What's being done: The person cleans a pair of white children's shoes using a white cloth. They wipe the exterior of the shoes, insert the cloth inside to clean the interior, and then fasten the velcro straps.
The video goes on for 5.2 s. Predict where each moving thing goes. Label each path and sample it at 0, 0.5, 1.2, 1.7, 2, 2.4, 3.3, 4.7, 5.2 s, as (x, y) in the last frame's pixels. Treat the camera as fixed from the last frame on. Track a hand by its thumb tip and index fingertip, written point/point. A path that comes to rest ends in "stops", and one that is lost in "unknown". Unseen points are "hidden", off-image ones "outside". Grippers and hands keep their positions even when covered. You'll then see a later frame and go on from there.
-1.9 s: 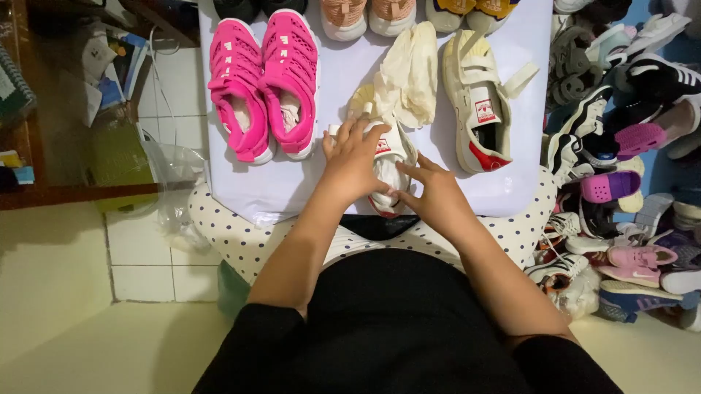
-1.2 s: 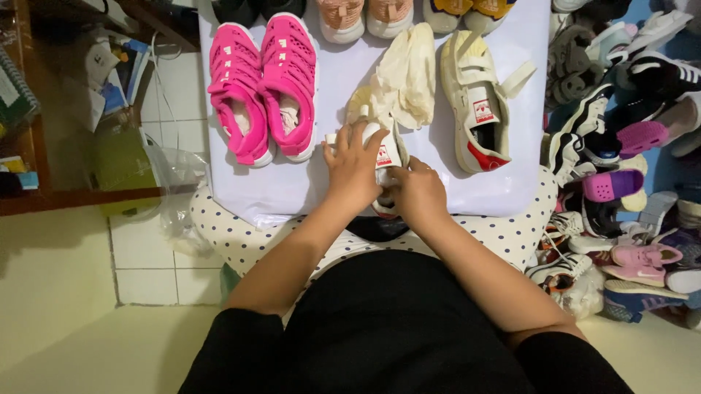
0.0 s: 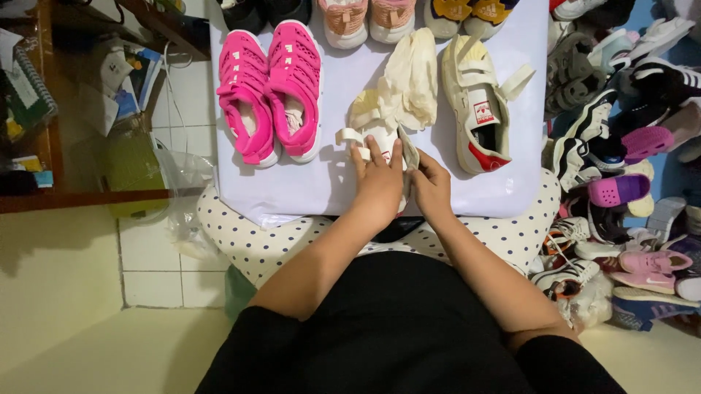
white velcro sneaker with red heel: (383, 153) (376, 152) (372, 158) (370, 146) (375, 144) (372, 147) (372, 146) (370, 135) (372, 142)
white velcro sneaker with red heel: (476, 106) (476, 106) (476, 106) (476, 106) (476, 106) (476, 106) (477, 107) (449, 132) (449, 132)
left hand: (389, 196)/(393, 141) (387, 185)/(393, 155) (374, 209)/(389, 156) (373, 187)/(382, 167) (388, 183)/(393, 133) (423, 161)/(426, 140) (414, 161)/(418, 149) (412, 164)/(413, 139) (412, 167)/(414, 140)
right hand: (411, 175)/(409, 149) (407, 177)/(399, 139) (404, 178)/(397, 148) (388, 177)/(395, 137) (383, 183)/(394, 142) (378, 184)/(396, 158) (465, 156)/(476, 144) (404, 98)/(418, 59) (425, 74)/(442, 50)

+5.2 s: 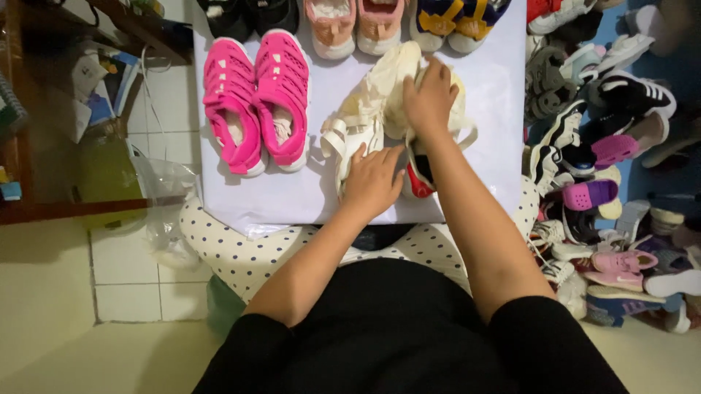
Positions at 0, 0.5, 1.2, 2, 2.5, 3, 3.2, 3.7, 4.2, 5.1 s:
white velcro sneaker with red heel: (359, 150) (357, 150) (352, 177) stops
crumpled off-white cloth: (389, 82) (384, 77) (463, 98) (406, 155) (398, 158) (376, 144) (357, 145) (372, 165) (371, 164) (409, 132)
left hand: (399, 172)/(399, 146) (392, 167)/(396, 145) (390, 169)/(388, 156) (418, 165)/(403, 120) (389, 158)/(393, 129) (420, 170)/(366, 104) (388, 147)/(342, 98) (380, 166)/(365, 108) (370, 174)/(373, 102) (422, 175)/(399, 129)
right hand: (409, 80)/(425, 57) (391, 81)/(426, 40) (467, 115)/(547, 55) (397, 158)/(427, 107) (395, 190)/(427, 94) (381, 165)/(397, 115) (380, 184)/(374, 128) (368, 218)/(392, 116) (367, 217)/(371, 160) (391, 162)/(419, 126)

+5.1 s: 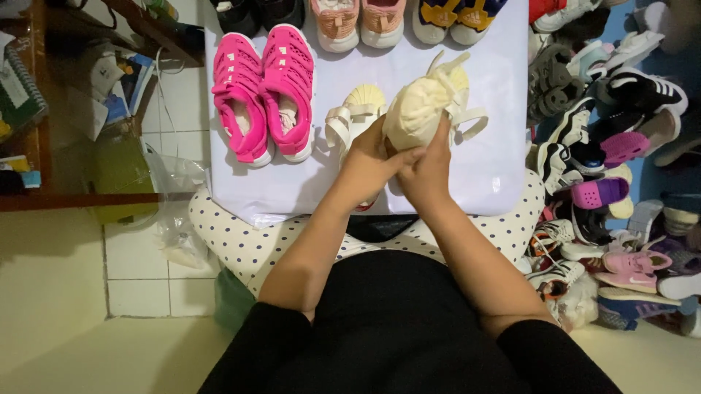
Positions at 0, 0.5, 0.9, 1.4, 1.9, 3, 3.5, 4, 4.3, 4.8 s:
white velcro sneaker with red heel: (447, 115) (447, 115) (447, 115) (435, 126) (434, 126) (435, 133) stops
crumpled off-white cloth: (417, 115) (393, 125) (434, 114) (473, 111) (457, 115) (447, 111) (457, 103) (440, 114) (432, 114) (439, 113)
left hand: (430, 158)/(408, 114) (392, 158)/(388, 123) (414, 150)/(404, 113) (428, 176)/(430, 111) (461, 181)/(430, 111) (415, 146)/(409, 105) (398, 127)/(409, 111) (418, 164)/(416, 126) (410, 159)/(415, 124) (416, 157)/(405, 129)
right hand: (399, 146)/(427, 109) (397, 159)/(432, 86) (416, 147)/(444, 105) (443, 129)/(498, 109) (460, 144)/(466, 107) (424, 148)/(436, 112) (438, 139)/(459, 101) (434, 146)/(446, 109) (431, 145)/(445, 105) (417, 152)/(425, 121)

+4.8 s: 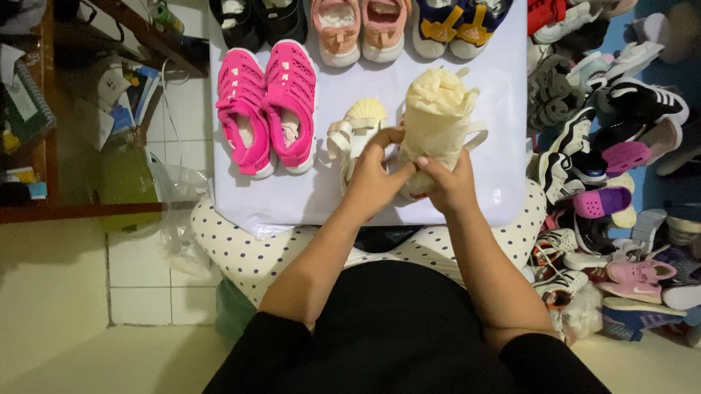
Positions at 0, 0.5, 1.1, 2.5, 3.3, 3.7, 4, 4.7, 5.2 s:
white velcro sneaker with red heel: (359, 151) (364, 160) (368, 161) (343, 158) stops
white velcro sneaker with red heel: (432, 148) (432, 148) (432, 148) (432, 148) (429, 147) (393, 133) stops
crumpled off-white cloth: (436, 123) (535, 98) (505, 110) (416, 134) (450, 130) (421, 126) (428, 121) (437, 157) (427, 166)
left hand: (415, 166)/(403, 139) (365, 134)/(344, 101) (390, 155)/(369, 121) (353, 151)/(345, 116) (414, 172)/(421, 151) (395, 171)/(389, 159) (401, 169)/(394, 146) (400, 147)/(398, 133) (401, 134)/(399, 131)
right hand: (415, 162)/(422, 131) (514, 124)/(541, 107) (490, 134)/(509, 125) (409, 162)/(422, 142) (434, 155)/(449, 137) (409, 156)/(421, 133) (415, 152)/(432, 122) (438, 187)/(453, 159) (441, 195)/(452, 176)

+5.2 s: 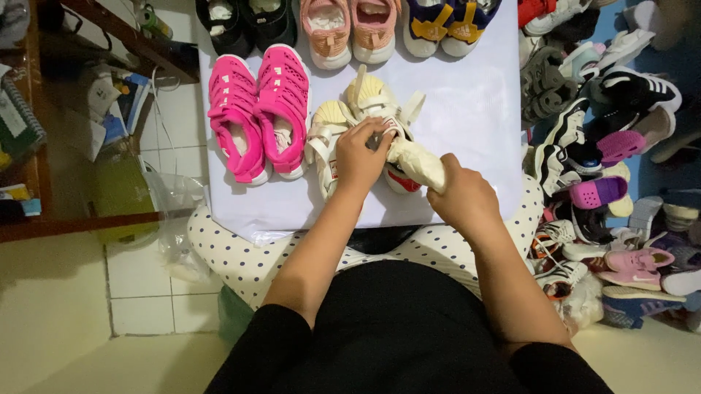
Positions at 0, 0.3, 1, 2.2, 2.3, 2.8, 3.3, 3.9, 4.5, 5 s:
white velcro sneaker with red heel: (383, 131) (386, 132) (383, 133) (385, 133) (385, 132) (384, 123) (398, 136) stops
crumpled off-white cloth: (417, 164) (414, 162) (401, 157) (397, 152) (397, 152) (397, 155) (397, 158) (399, 152) (407, 157) (407, 161)
right hand: (432, 193)/(443, 173) (428, 189)/(443, 176) (394, 183)/(420, 153) (400, 169)/(407, 143) (399, 169)/(406, 148) (394, 151)/(393, 138) (401, 181)/(406, 151) (380, 186)/(396, 153) (383, 181)/(395, 157) (394, 196)/(402, 179)

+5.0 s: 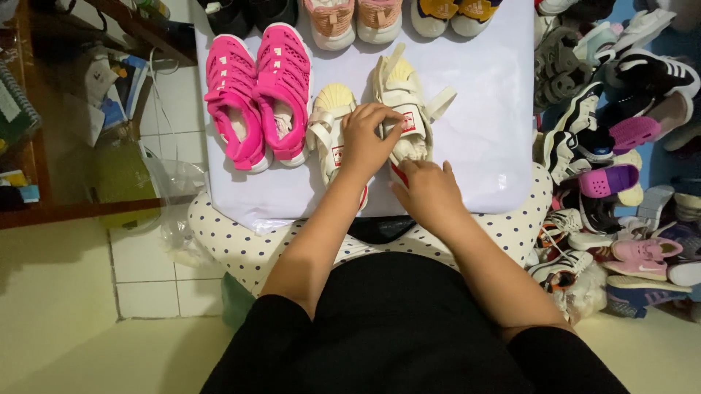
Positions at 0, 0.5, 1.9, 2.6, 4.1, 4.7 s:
white velcro sneaker with red heel: (335, 144) (335, 144) (342, 151) (339, 149) (390, 157) (391, 157)
white velcro sneaker with red heel: (404, 119) (405, 122) (398, 125) (459, 118) stops
crumpled off-white cloth: (410, 150) (410, 151) (462, 152) stops
left hand: (402, 126)/(402, 121) (405, 132)/(406, 120) (360, 130)/(351, 119) (324, 150)/(317, 121) (381, 155)/(360, 118) (376, 151)/(364, 117)
right hand: (396, 186)/(404, 169) (410, 176)/(406, 170) (400, 188)/(404, 166) (447, 168)/(455, 161) (399, 127)/(403, 112) (386, 129)/(382, 102)

